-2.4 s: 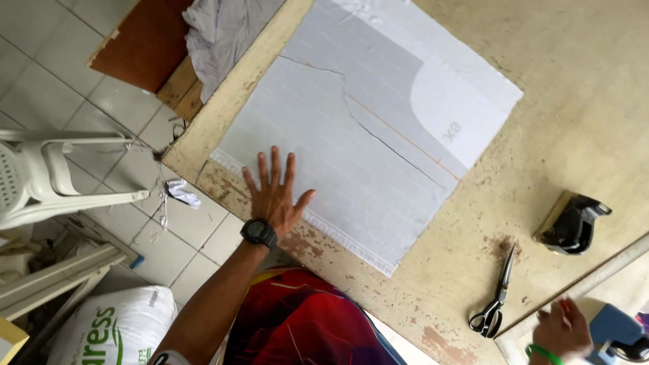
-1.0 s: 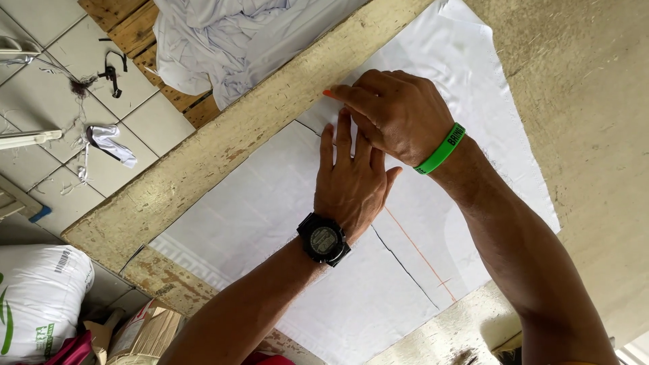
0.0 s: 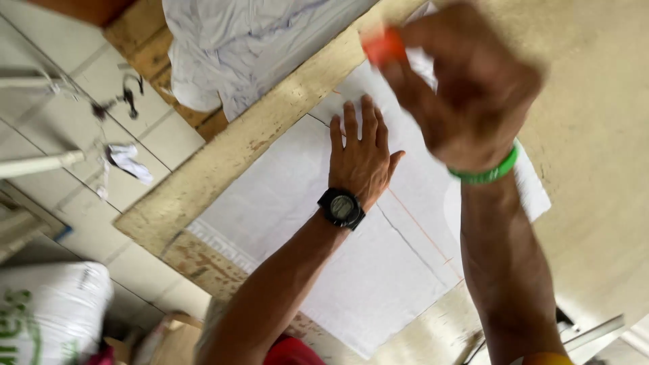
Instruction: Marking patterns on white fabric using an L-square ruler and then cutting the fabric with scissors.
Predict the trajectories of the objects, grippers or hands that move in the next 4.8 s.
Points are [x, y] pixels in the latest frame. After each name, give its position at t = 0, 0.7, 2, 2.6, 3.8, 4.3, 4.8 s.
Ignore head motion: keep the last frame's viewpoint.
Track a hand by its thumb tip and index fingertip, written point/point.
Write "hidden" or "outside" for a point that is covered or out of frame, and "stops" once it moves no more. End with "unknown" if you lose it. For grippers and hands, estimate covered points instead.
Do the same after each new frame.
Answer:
metal L-square ruler: [598, 331] [598, 331] hidden [593, 277] [297, 124] [289, 117] [291, 113]

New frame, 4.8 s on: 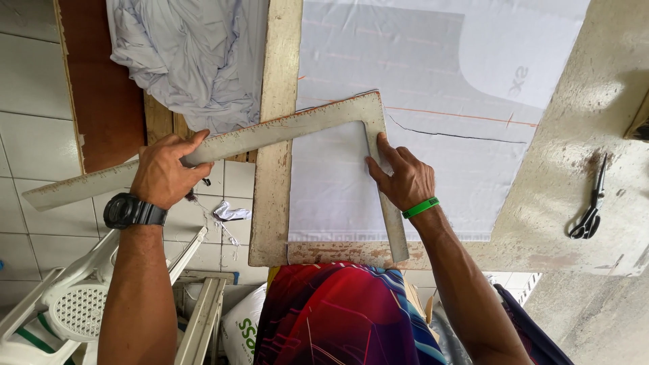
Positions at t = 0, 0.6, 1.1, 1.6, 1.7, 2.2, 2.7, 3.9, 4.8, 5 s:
metal L-square ruler: [289, 128] [301, 95] [302, 89] [300, 88] [301, 87] [306, 86] [311, 91] [296, 93] [287, 92] [298, 87]
orange tailor's chalk: hidden hidden hidden hidden hidden hidden hidden [427, 117] [303, 67] [420, 0]
left hand: [216, 165]/[208, 135] [224, 151]/[214, 119] [225, 148]/[213, 117] [227, 147]/[213, 115] [232, 152]/[213, 111] [334, 121]/[327, 93] [333, 125]/[329, 91] [341, 113]/[320, 85] [349, 108]/[331, 76] [355, 106]/[331, 73]
right hand: [372, 161]/[380, 135] [388, 115]/[393, 95] [388, 108]/[392, 88] [387, 108]/[391, 86] [388, 107]/[392, 85] [397, 116]/[411, 90] [421, 196]/[445, 180] [421, 125]/[427, 105] [322, 61]/[314, 65] outside

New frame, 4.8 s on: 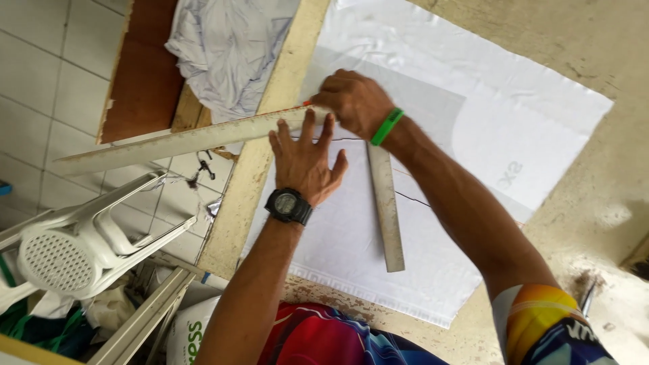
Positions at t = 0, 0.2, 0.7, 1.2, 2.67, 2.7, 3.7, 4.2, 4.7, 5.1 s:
metal L-square ruler: [284, 121] [295, 119] [296, 118] [297, 117] [289, 122] [290, 121] [392, 246] [401, 257] stops
orange tailor's chalk: [307, 103] [436, 81] [380, 93] [458, 68] hidden hidden hidden [575, 364] [456, 207] [435, 193]
left hand: [339, 153]/[329, 119] [344, 153]/[330, 117] [383, 149]/[365, 108] [382, 151]/[365, 110] [382, 149]/[370, 99] [380, 147]/[368, 97] [326, 280]/[349, 254] [398, 221]/[403, 205] [477, 222]/[465, 197] [474, 220]/[465, 196]
right hand: [325, 104]/[318, 105] [456, 74]/[424, 75] [378, 89]/[370, 88] [432, 70]/[427, 66] [398, 259]/[395, 235] [397, 260]/[394, 235] [514, 364]/[507, 326] [531, 307]/[520, 299] [441, 183]/[427, 179] [437, 186]/[425, 184]

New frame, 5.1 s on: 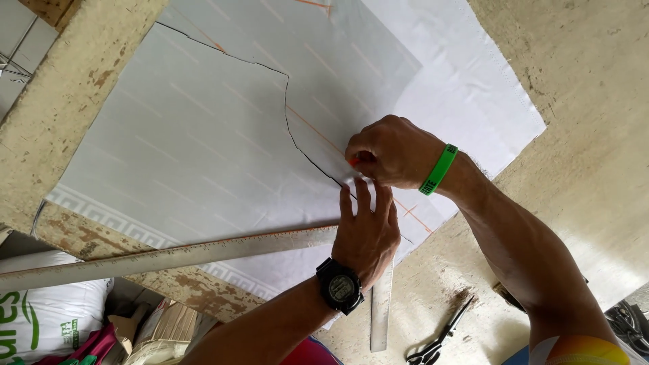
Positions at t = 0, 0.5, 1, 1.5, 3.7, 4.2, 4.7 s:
metal L-square ruler: [289, 240] [289, 240] [289, 240] [289, 240] [289, 240] [297, 249] [306, 257]
orange tailor's chalk: [354, 160] [332, 69] [339, 10] outside [323, 304] stops
right hand: [358, 166]/[346, 160] [340, 75]/[350, 69] [343, 14]/[348, 8] outside unknown

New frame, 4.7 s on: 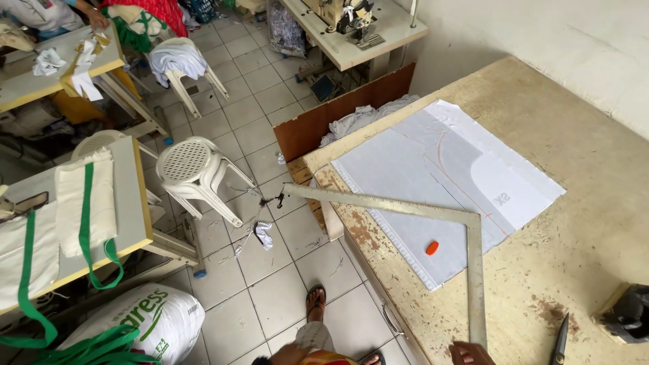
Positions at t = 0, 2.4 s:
metal L-square ruler: [426, 211] outside
right hand: [447, 342]/[449, 337] outside

